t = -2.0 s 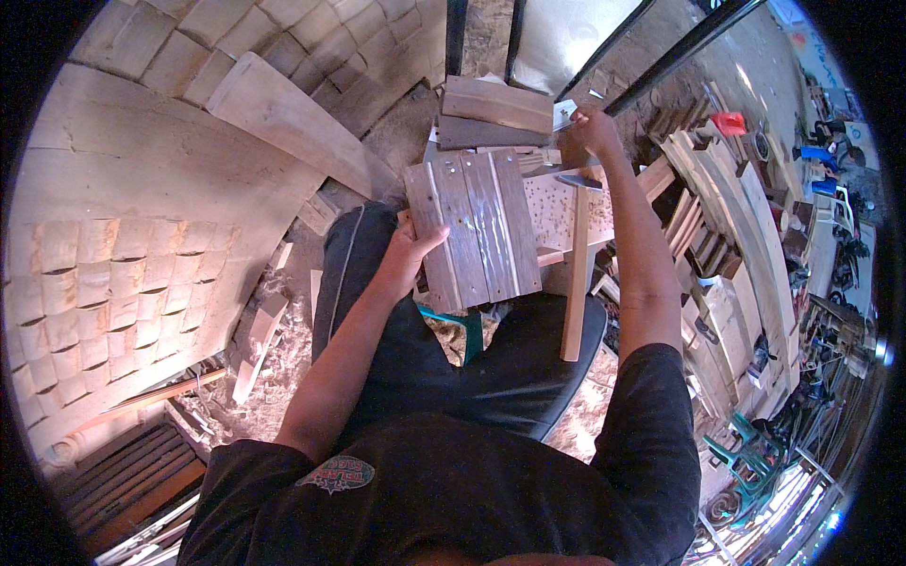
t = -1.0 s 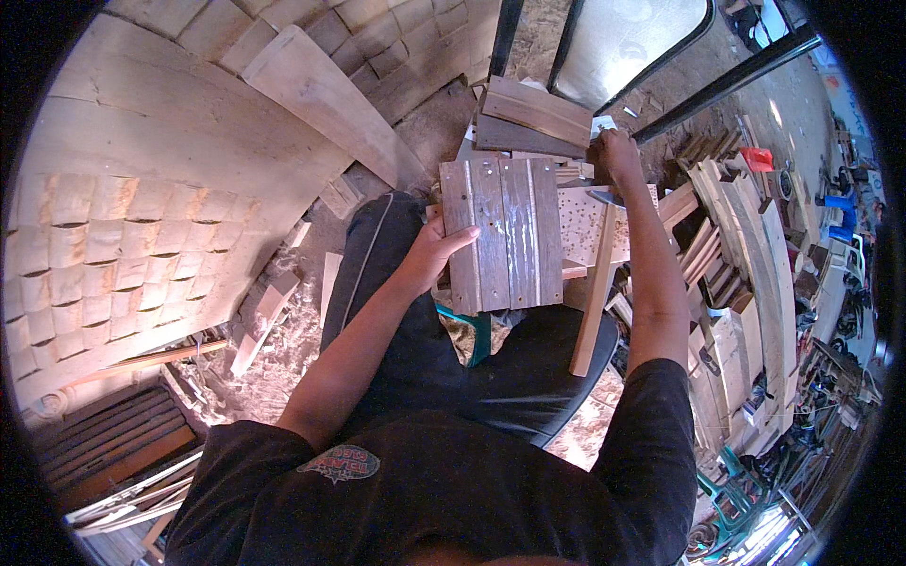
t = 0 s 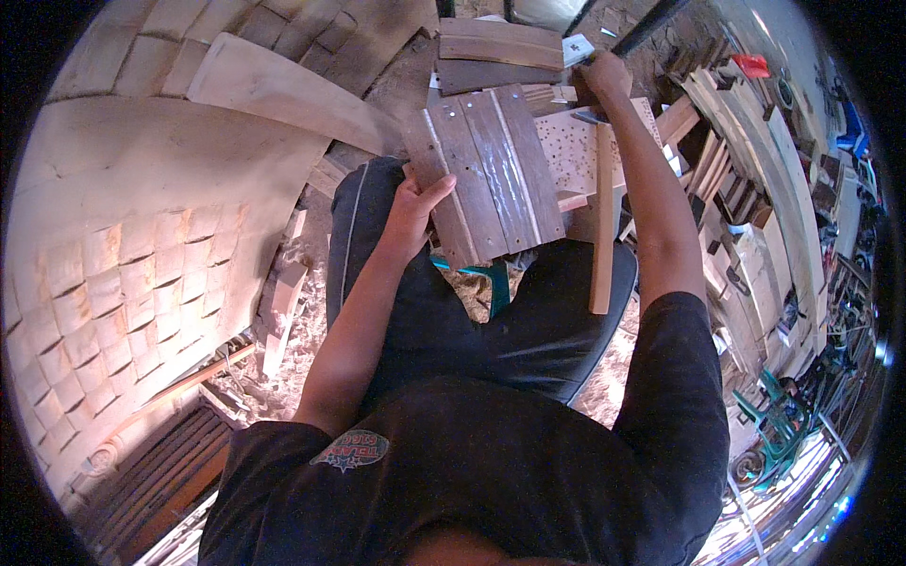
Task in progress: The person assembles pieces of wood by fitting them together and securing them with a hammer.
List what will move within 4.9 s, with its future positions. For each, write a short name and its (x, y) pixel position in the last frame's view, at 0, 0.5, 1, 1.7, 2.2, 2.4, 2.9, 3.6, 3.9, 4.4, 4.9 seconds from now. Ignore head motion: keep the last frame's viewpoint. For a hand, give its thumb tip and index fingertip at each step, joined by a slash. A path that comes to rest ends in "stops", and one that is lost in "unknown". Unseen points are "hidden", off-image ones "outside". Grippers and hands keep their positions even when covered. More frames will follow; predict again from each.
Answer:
slatted brown wooden panel: (486, 174) (480, 174) (479, 175) (481, 174) (485, 174) (479, 173) (484, 174) (475, 146) (467, 146) (481, 153) (485, 162)
small metal nail: hidden hidden hidden hidden (577, 62) (565, 59) (627, 168) (600, 177) (589, 181) (572, 187) (573, 192)
left hand: (450, 178)/(448, 169) (444, 179)/(444, 168) (443, 179)/(442, 171) (444, 178)/(442, 168) (446, 178)/(445, 170) (441, 179)/(441, 170) (445, 175)/(446, 163) (435, 147)/(440, 134) (422, 142)/(428, 127) (445, 143)/(450, 135) (455, 158)/(461, 152)
right hand: (576, 64)/(590, 58) (581, 62)/(592, 58) (566, 66)/(575, 60) (587, 55)/(598, 55) (578, 59)/(582, 54) (569, 57)/(573, 50) (640, 177)/(630, 164) (572, 203)/(569, 169) (568, 188)/(569, 164) (570, 187)/(581, 162) (582, 193)/(585, 167)

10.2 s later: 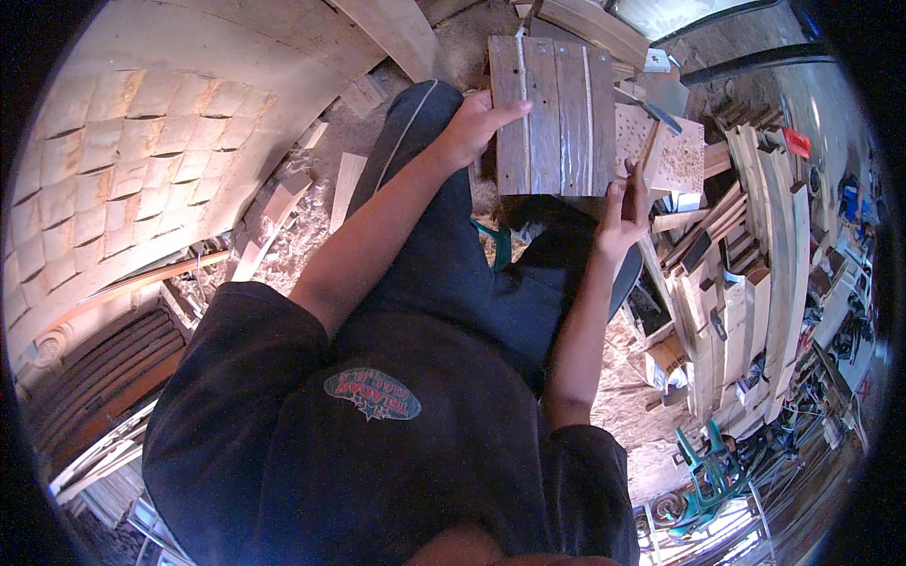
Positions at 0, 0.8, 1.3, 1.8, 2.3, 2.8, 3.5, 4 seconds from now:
left hand: (527, 106)/(530, 104) (526, 108)/(529, 106) (521, 104)/(522, 100) (515, 101)/(515, 100) (511, 98)/(512, 95) (534, 113)/(534, 95) stops
right hand: (617, 184)/(640, 164) (624, 189)/(638, 165) (610, 184)/(634, 163) (606, 182)/(632, 165) (606, 181)/(632, 162) (611, 178)/(635, 164) (621, 182)/(646, 175) (607, 239)/(650, 245)

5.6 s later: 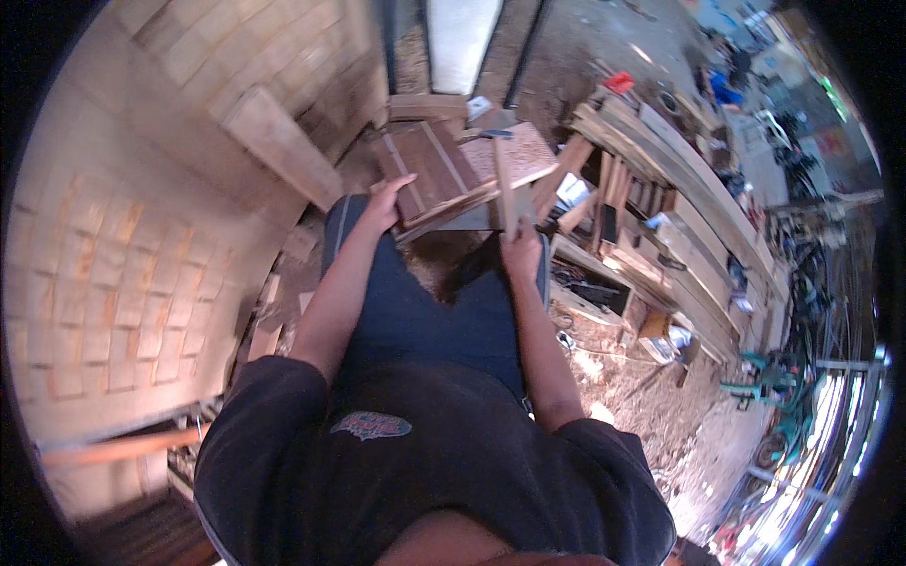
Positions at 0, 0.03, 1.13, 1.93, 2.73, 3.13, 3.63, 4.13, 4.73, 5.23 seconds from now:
slatted brown wooden panel: (428, 170) (428, 172) (418, 172) (387, 153) (359, 189) (381, 196) (393, 182) (389, 176) (372, 149) (437, 171)
small metal nail: hidden hidden hidden hidden (499, 224) (506, 230) (487, 261) (607, 334) (615, 232) hidden
left hand: (412, 178)/(415, 174) (414, 178)/(416, 173) (403, 179)/(397, 169) (367, 165)/(376, 160) (337, 210)/(350, 199) (359, 219)/(365, 200) (377, 210)/(357, 183) (398, 237)/(358, 189) (404, 243)/(349, 188) (430, 270)/(395, 200)
right hand: (505, 235)/(523, 218) (506, 234)/(524, 218) (503, 236)/(523, 219) (505, 231)/(522, 218) (503, 229)/(501, 223) (513, 230)/(511, 224) (498, 253)/(499, 237) (567, 328)/(618, 297) (498, 277)/(646, 200) (569, 290)/(659, 207)

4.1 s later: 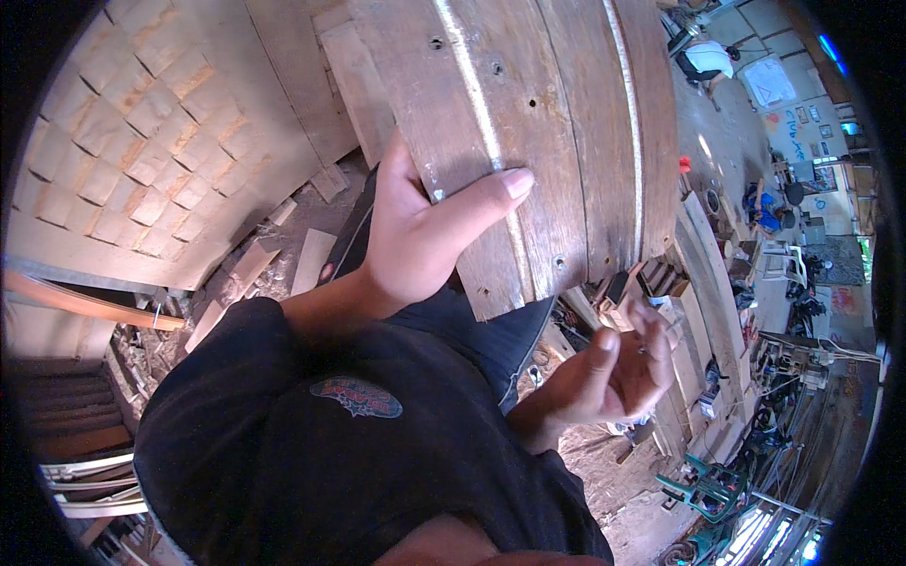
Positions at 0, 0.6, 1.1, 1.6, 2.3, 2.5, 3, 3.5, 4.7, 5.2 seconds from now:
slatted brown wooden panel: (531, 127) (528, 99) (563, 147) (580, 197) (564, 279) (554, 272) (544, 240) (520, 199) (421, 183) (475, 171)
narrow light wooden strip: hidden hidden hidden hidden (489, 192) (499, 197) (479, 200) (459, 196) (496, 197) (496, 197)
small metal nail: (640, 348) (680, 262) hidden hidden hidden hidden hidden hidden hidden hidden
left hand: (516, 179)/(492, 125) (517, 188)/(485, 120) (518, 226)/(511, 154) (520, 267)/(539, 191) (465, 206)/(461, 191) (465, 200)/(463, 177) (449, 202)/(459, 192) (445, 197)/(456, 174) (388, 186)/(387, 182) (449, 155)/(455, 165)
right hand: (607, 331)/(659, 319) (568, 261)/(709, 248) (625, 296)/(705, 266) (636, 297)/(652, 252) (601, 321)/(598, 307) (590, 307)/(584, 294) (583, 268)/(578, 259) (560, 224)/(551, 217) (529, 250)/(540, 239) (526, 251)/(554, 243)

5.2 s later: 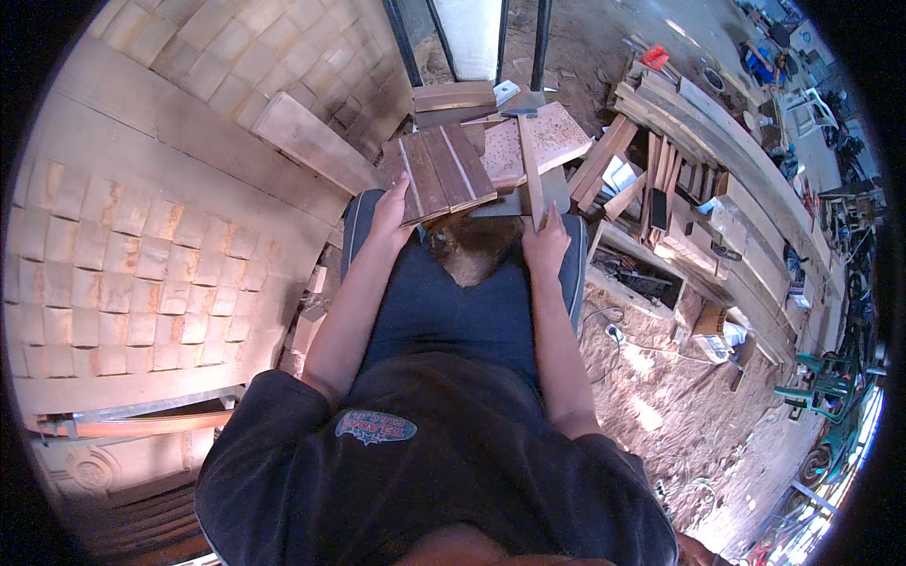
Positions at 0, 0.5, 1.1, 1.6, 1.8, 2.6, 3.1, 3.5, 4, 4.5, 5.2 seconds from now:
slatted brown wooden panel: (439, 173) (422, 148) (426, 166) (439, 173) (440, 175) (437, 178) (438, 176) (443, 164) (433, 160) (438, 162) (447, 161)
left hand: (406, 172)/(419, 177) (383, 151)/(399, 155) (392, 173)/(408, 177) (406, 184)/(419, 188) (405, 187)/(419, 189) (405, 189)/(418, 190) (407, 188)/(419, 189) (415, 174)/(425, 178) (407, 169)/(415, 172) (412, 170)/(421, 173) (425, 166)/(433, 171)
right hand: (531, 223)/(555, 202) (523, 170)/(542, 151) (508, 154)/(514, 147) (510, 154)/(513, 148) (509, 156)/(512, 150) (503, 158)/(507, 150) (513, 156)/(515, 154) (517, 143)/(522, 141) (511, 143)/(515, 141) (511, 142)/(514, 139) (519, 145)/(521, 142)

